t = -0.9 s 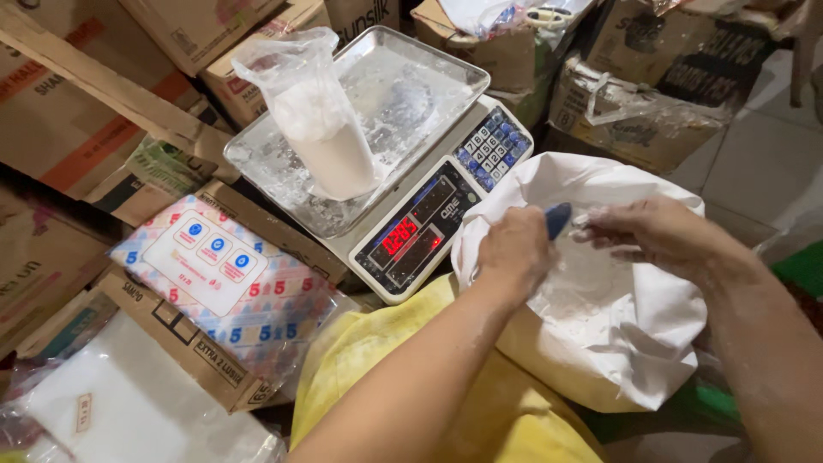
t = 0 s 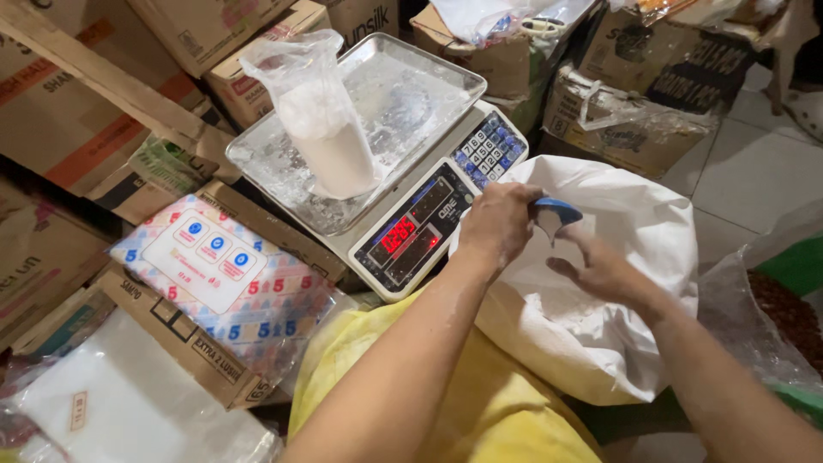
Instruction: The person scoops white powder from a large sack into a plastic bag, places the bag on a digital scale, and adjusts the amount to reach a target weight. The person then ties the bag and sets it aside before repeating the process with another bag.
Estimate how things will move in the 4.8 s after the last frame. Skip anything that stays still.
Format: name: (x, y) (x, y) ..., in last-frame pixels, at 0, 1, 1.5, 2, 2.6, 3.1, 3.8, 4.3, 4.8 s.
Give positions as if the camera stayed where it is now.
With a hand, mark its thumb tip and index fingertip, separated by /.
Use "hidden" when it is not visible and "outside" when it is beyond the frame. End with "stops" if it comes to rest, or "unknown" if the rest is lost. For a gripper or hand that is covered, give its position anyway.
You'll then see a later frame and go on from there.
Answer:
blue plastic scoop: (556, 211) (556, 234) (567, 252) (520, 165) (309, 28) (318, 84) (374, 39) (372, 50) (435, 55)
left hand: (530, 211)/(539, 195) (521, 166)/(524, 170) (537, 187)/(519, 189) (470, 177)/(454, 165) (319, 144)/(238, 113) (338, 145)/(271, 120) (322, 156)/(267, 114) (301, 171)/(269, 132) (315, 184)/(269, 151)
right hand: (549, 264)/(554, 235) (598, 264)/(597, 255) (575, 283)/(589, 272) (544, 216)/(545, 216) outside (343, 59)/(359, 48) (434, 22)/(447, 36) (443, 42)/(447, 51) (514, 59)/(514, 82)

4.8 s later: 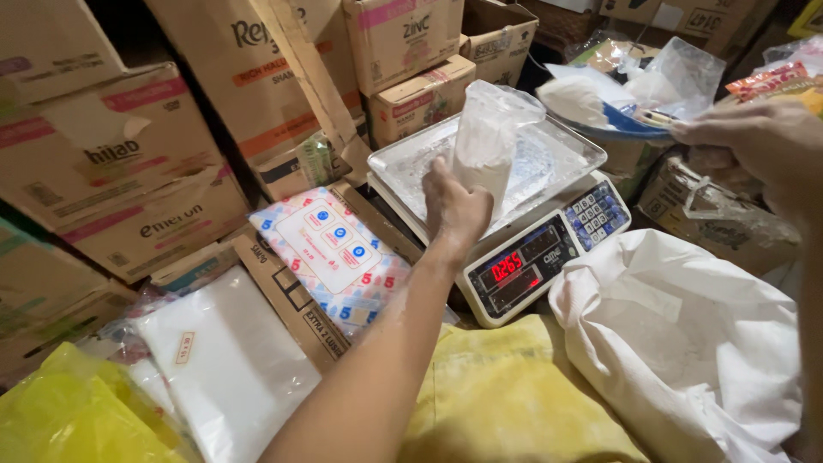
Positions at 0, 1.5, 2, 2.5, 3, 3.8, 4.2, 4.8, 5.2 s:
blue plastic scoop: (610, 116) (589, 62) (496, 115) (512, 115) (520, 110) (579, 107) (614, 118) (683, 326) (683, 354)
left hand: (474, 193)/(438, 158) (491, 195)/(448, 161) (480, 174)/(440, 143) (476, 173)/(434, 144) (469, 180)/(437, 153) (465, 201)/(450, 178) (484, 204)/(465, 185) (629, 268)/(636, 250) (678, 290)/(668, 296)
right hand: (685, 133)/(676, 151) (665, 89)/(668, 74) (546, 100)/(544, 94) (545, 114)/(554, 102) (575, 100)/(576, 94) (649, 116)/(652, 115) (689, 134)/(688, 147) (738, 350)/(740, 344) (719, 377)/(712, 364)

